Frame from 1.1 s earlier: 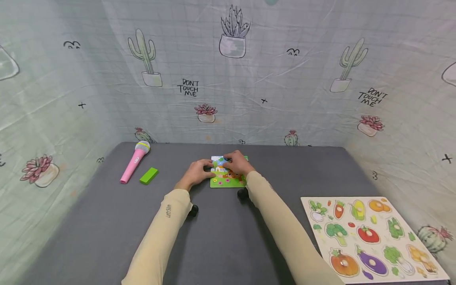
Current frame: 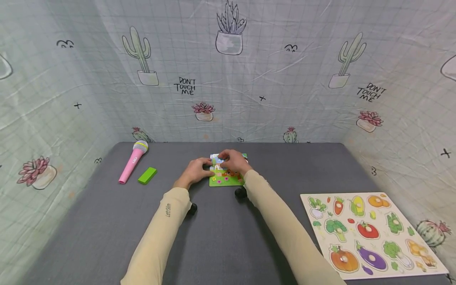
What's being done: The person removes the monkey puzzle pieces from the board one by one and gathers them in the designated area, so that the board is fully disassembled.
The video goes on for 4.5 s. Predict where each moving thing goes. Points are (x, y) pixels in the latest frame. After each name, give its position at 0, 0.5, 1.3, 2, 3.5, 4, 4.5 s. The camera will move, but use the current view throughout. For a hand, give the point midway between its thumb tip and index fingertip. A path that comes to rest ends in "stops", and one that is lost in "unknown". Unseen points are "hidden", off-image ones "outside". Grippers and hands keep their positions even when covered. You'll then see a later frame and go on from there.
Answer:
blue-green corner puzzle piece: (217, 160) (222, 158) (266, 155) (267, 156) hidden (267, 155) (267, 155)
right hand: (217, 162) (224, 157) (268, 155) (267, 159) (250, 152) (226, 157) (221, 160)

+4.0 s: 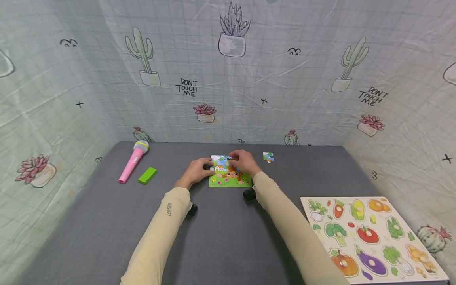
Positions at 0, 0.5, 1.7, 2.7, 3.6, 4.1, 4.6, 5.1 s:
blue-brown edge puzzle piece: (227, 159) (226, 160) (225, 161) (228, 161) (247, 158) (276, 156) (281, 158) (281, 159)
right hand: (227, 159) (222, 162) (221, 163) (228, 163) (247, 157) (280, 155) (285, 159) (285, 162)

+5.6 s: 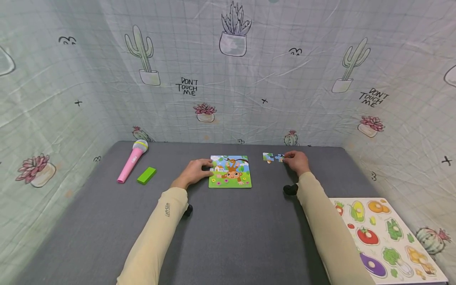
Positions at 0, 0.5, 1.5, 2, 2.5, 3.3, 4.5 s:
corner puzzle piece with branch: (242, 160) (242, 160) (242, 160) (239, 161) (237, 162) (238, 162) (298, 157)
right hand: (284, 158) (248, 158) (235, 167) (235, 168) (234, 168) (234, 165) (300, 158)

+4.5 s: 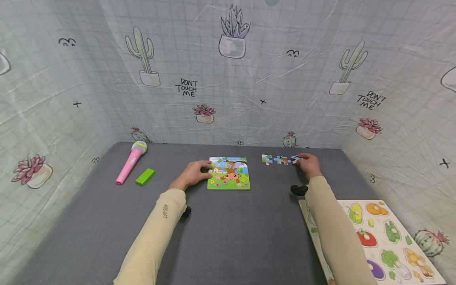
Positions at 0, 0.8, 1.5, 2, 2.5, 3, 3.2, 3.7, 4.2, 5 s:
puzzle piece with house: (216, 171) (216, 171) (216, 171) (216, 171) (216, 171) (216, 171) (216, 171) (214, 171) (213, 171) (231, 167)
right hand: (298, 159) (297, 165) (291, 158) (234, 162) (218, 173) (217, 171) (217, 171) (213, 174) (212, 173) (235, 167)

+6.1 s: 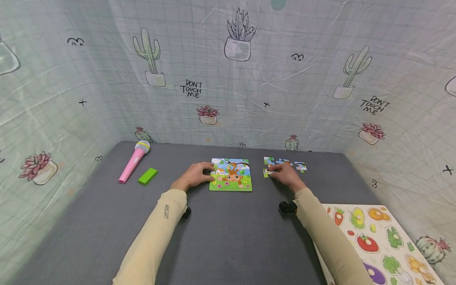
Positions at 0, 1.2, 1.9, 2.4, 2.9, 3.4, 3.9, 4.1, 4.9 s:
right hand: (269, 173) (269, 173) (236, 170) (229, 172) stops

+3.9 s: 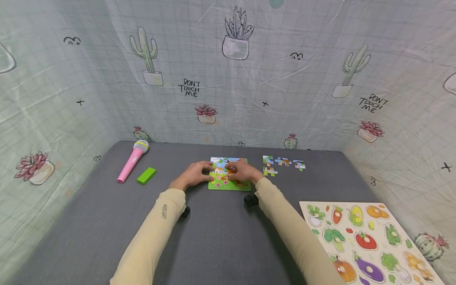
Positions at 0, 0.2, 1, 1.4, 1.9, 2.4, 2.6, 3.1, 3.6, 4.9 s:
monkey face puzzle piece: (229, 172) (229, 172) (229, 171) (230, 169) (246, 170) (273, 169) (279, 170) (284, 172) stops
right hand: (225, 173) (226, 175) (225, 172) (226, 170) (242, 171) (269, 169) (277, 169) (283, 171) stops

